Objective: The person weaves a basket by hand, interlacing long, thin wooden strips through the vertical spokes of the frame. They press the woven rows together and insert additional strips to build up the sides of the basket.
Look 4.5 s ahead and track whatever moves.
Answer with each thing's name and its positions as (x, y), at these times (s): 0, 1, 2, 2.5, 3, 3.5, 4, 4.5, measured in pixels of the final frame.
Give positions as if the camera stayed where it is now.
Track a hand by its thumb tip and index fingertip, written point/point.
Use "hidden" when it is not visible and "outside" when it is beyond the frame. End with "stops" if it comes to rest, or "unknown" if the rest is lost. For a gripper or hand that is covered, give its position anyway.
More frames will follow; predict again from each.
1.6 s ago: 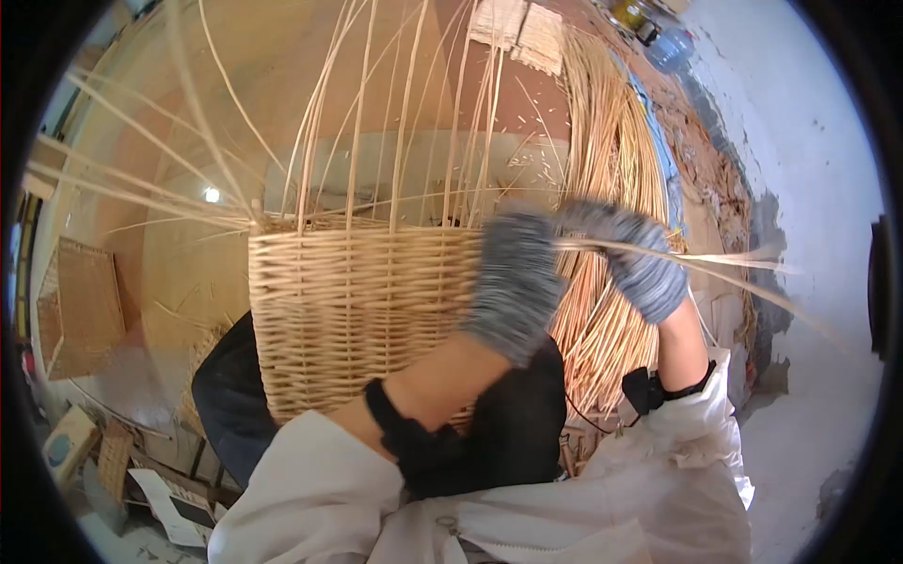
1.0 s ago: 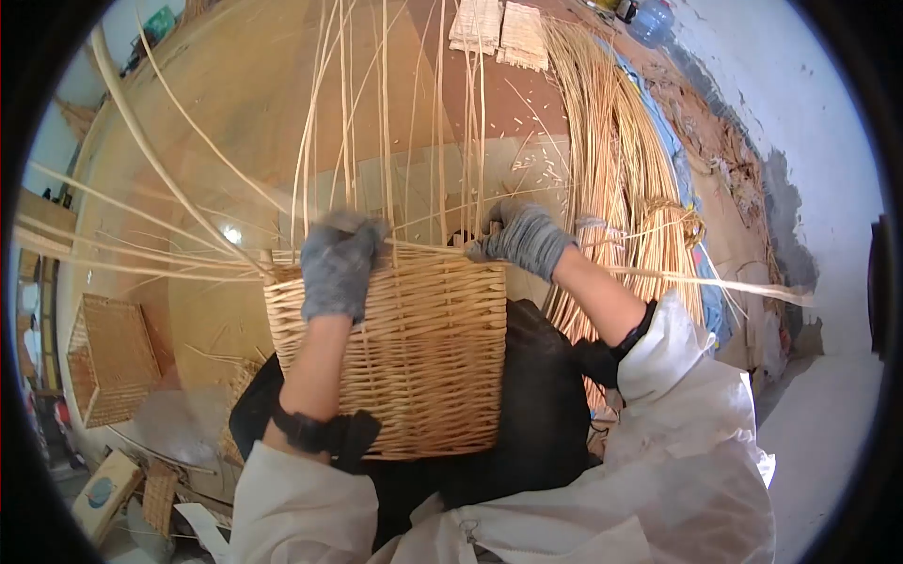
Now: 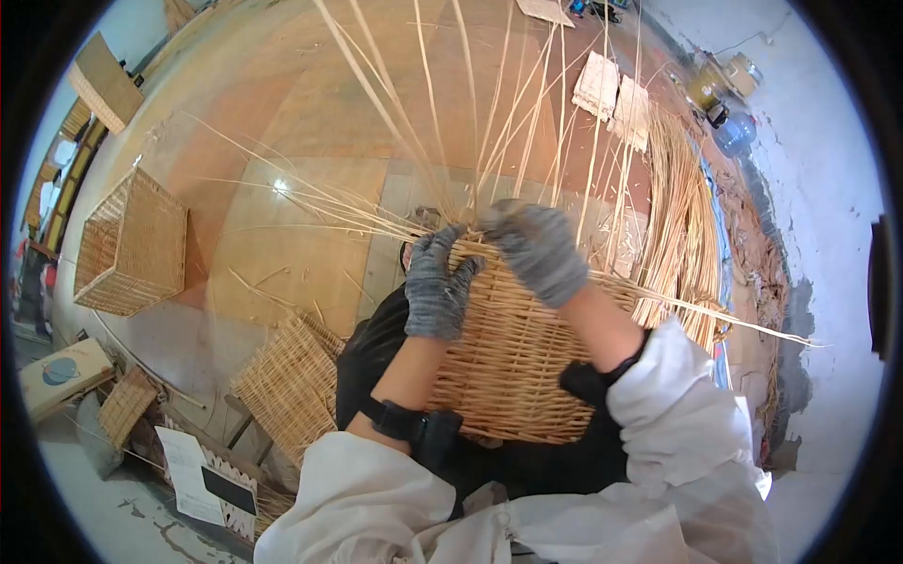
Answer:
woven wicker basket: (508, 345) (534, 350) (536, 345) (526, 331) (521, 344) (522, 337) (516, 343) (536, 366)
long thin weaving strips: (487, 226) (549, 186) (679, 266) (614, 226) (487, 218) (620, 258) (513, 173) (649, 280)
left hand: (474, 261)/(453, 234) (548, 293)/(517, 231) (591, 246)/(587, 215) (616, 300)/(583, 254) (477, 254)/(457, 235) (475, 243)/(464, 228) (487, 231)/(476, 227) (479, 277)/(458, 265)
right hand: (482, 226)/(480, 224) (553, 170)/(573, 138) (635, 259)/(627, 256) (622, 206)/(627, 186) (510, 229)/(513, 217) (572, 244)/(563, 242) (525, 154)/(533, 149) (623, 278)/(620, 274)

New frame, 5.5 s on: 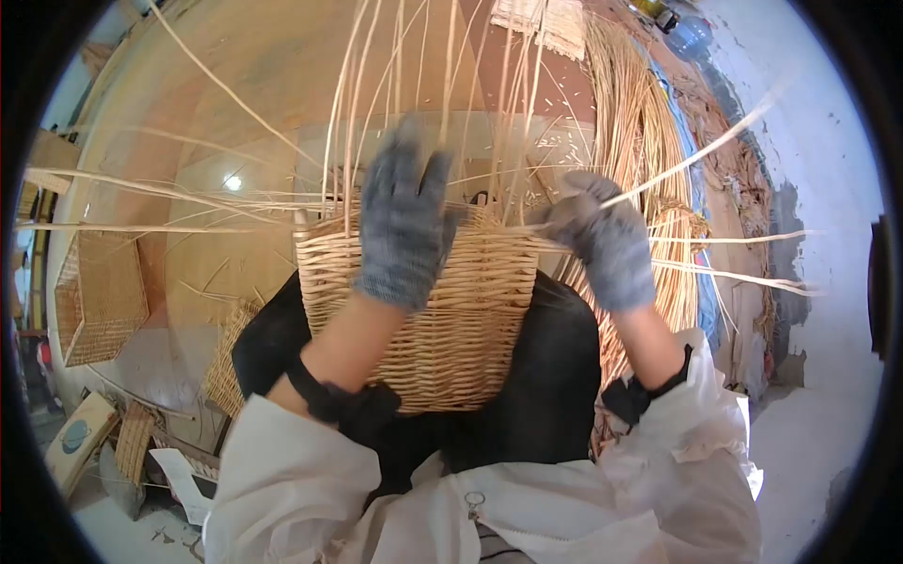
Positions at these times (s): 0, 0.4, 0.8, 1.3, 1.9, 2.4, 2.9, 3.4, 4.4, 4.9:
woven wicker basket: (423, 317) (401, 291) (396, 312) (431, 312) (414, 299) (423, 309) (434, 311) (442, 311) (426, 311) (419, 302)
long thin weaving strips: (621, 197) (556, 202) (577, 227) (640, 270) (406, 155) (498, 227) (584, 191) (624, 117) (245, 155) (537, 209)
left hand: (481, 206)/(461, 156) (525, 239)/(499, 186) (473, 259)/(437, 222) (372, 247)/(333, 214) (369, 230)/(343, 200) (377, 231)/(351, 203) (382, 230)/(358, 194) (463, 222)/(428, 182) (360, 221)/(341, 211) (358, 184)/(358, 178)
right hand: (578, 220)/(573, 206) (579, 187)/(572, 191) (604, 212)/(603, 200) (504, 216)/(505, 208) (431, 140)/(430, 134) (480, 252)/(452, 216) (486, 180)/(482, 183) (547, 138)/(537, 138) (265, 205)/(284, 173) (494, 191)/(485, 197)

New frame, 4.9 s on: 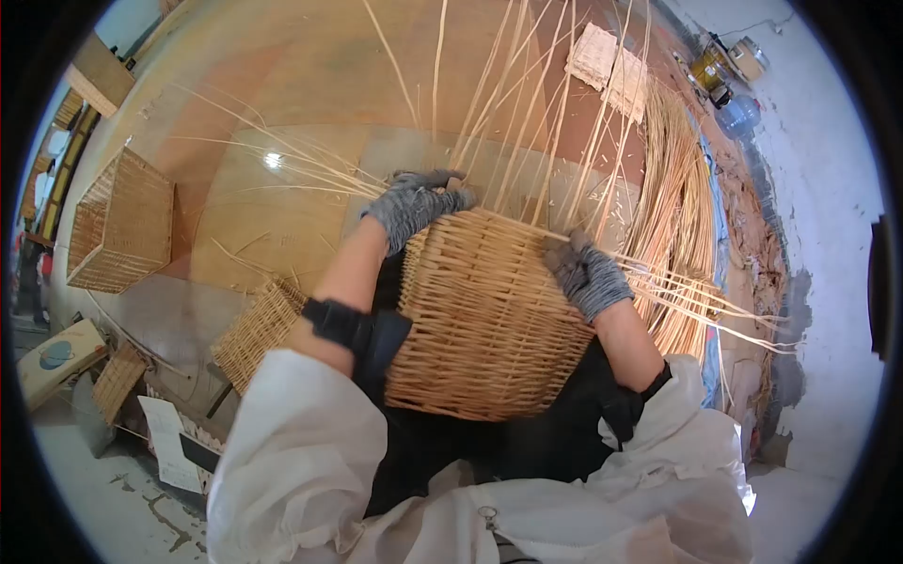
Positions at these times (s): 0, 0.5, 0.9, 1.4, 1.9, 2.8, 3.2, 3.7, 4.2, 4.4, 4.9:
woven wicker basket: (491, 313) (507, 316) (493, 322) (501, 306) (497, 305) (537, 303) (549, 301) (483, 308) (480, 305) (485, 299) (499, 309)
long thin weaving strips: (607, 254) (567, 220) (658, 253) (618, 269) (687, 285) (698, 313) (701, 311) (444, 143) (375, 168) (381, 122) (617, 216)
left hand: (469, 192)/(461, 187) (472, 196)/(454, 193) (582, 289)/(584, 225) (593, 272)/(585, 220) (614, 300)/(598, 254) (603, 205)/(598, 205) (636, 247)/(645, 225) (473, 233)/(445, 206) (450, 220)/(427, 183) (465, 216)/(440, 187) (479, 217)/(468, 173)
right hand: (577, 231)/(564, 234) (584, 164)/(584, 169) (609, 241)/(600, 237) (640, 246)/(633, 248) (662, 276)/(650, 274) (604, 292)/(606, 256) (608, 289)/(611, 268) (441, 170)/(448, 155) (399, 184)/(406, 180) (404, 130)/(412, 151) (572, 208)/(560, 210)

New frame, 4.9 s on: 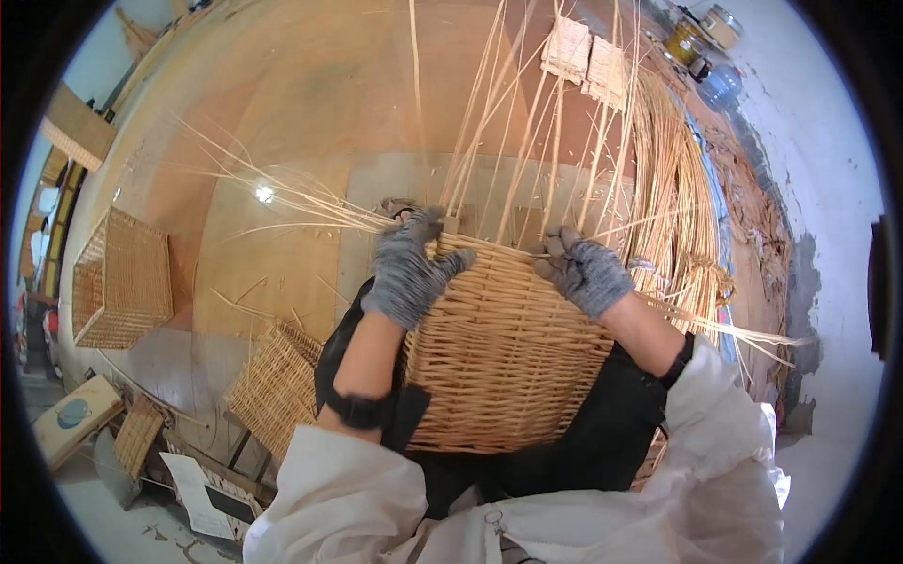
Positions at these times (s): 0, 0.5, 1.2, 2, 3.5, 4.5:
woven wicker basket: (501, 345) (513, 352) (521, 339) (477, 322) (498, 363) (460, 388)
long thin weaving strips: (614, 231) (575, 212) (607, 255) (693, 299) (693, 299) (594, 146)
left hand: (468, 255)/(450, 209) (540, 284)/(509, 242) (577, 250)/(557, 205) (601, 289)/(589, 262) (422, 258)/(381, 192) (399, 267)/(375, 237)
right hand: (566, 228)/(553, 231) (566, 171)/(569, 163) (610, 241)/(608, 239) (678, 366)/(669, 357) (549, 319)/(575, 290) (353, 240)/(372, 232)

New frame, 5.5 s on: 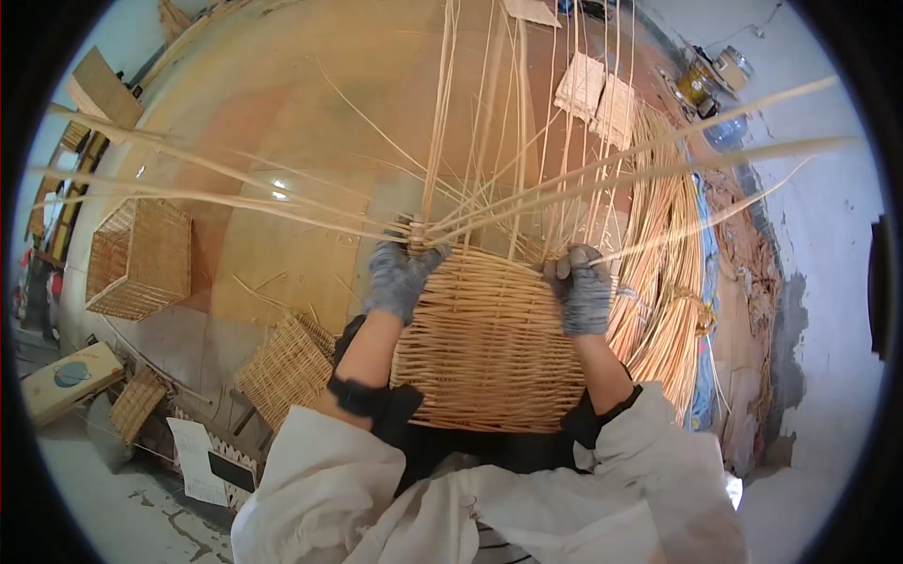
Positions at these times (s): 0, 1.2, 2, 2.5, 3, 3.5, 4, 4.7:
woven wicker basket: (487, 338) (506, 335) (499, 331) (479, 350) (472, 339) (495, 332) stops
long thin weaving strips: (628, 251) (679, 272) (637, 262) (519, 178) (590, 259) (500, 179) (566, 199) (609, 231)
left hand: (440, 248)/(427, 231) (541, 272)/(521, 257) (594, 282)/(576, 247) (427, 279)/(411, 244) (419, 262)/(404, 240) (509, 275)/(485, 224) (506, 233)/(494, 229) (571, 255)/(548, 250)
right hand: (580, 248)/(570, 248) (637, 279)/(634, 268) (602, 336)/(606, 316) (459, 295)/(457, 280) (528, 232)/(524, 230) (524, 168)/(529, 159) (563, 214)/(562, 213) (619, 207)/(621, 202)

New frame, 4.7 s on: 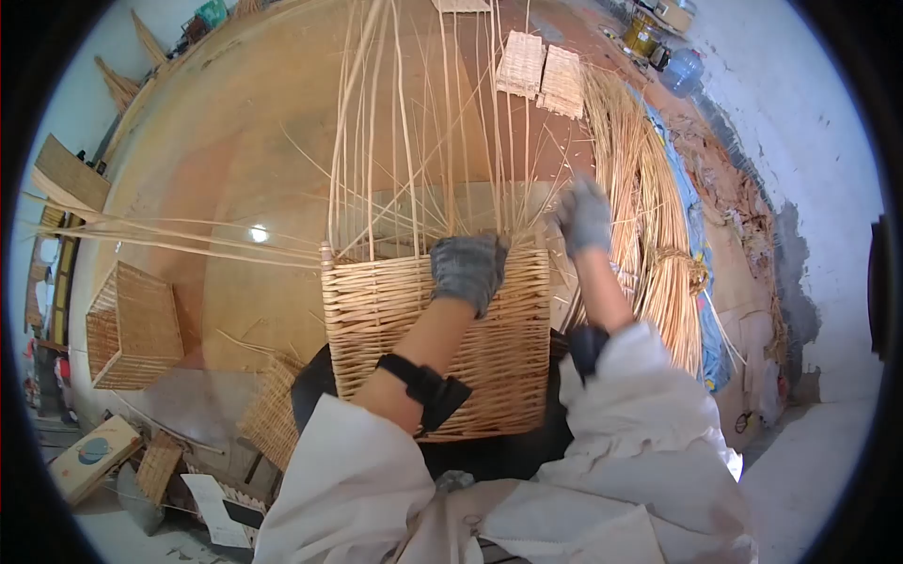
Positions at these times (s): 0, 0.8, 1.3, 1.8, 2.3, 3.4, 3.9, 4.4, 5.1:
woven wicker basket: (437, 341) (424, 363) (435, 369) (412, 373) (410, 358) (421, 366) (414, 357) (414, 355) (422, 352)
long thin weaving strips: (543, 211) (528, 300) (483, 279) (508, 297) (364, 255) (466, 277) (538, 277) (552, 275) (587, 302)
left hand: (505, 248)/(483, 247) (355, 291)/(340, 275) (370, 306)/(349, 291) (353, 315)/(339, 299) (354, 291)/(346, 274) (428, 318)/(410, 274) (497, 317)/(477, 281) (520, 318)/(497, 279) (546, 296)/(539, 282)
right hand: (552, 182)/(557, 175) (413, 282)/(422, 279) (387, 293)/(387, 287) (417, 291)/(415, 291) (374, 225)/(376, 210) (467, 259)/(469, 252) (557, 252)/(549, 244) (565, 262)/(558, 259) (585, 298)/(582, 266)

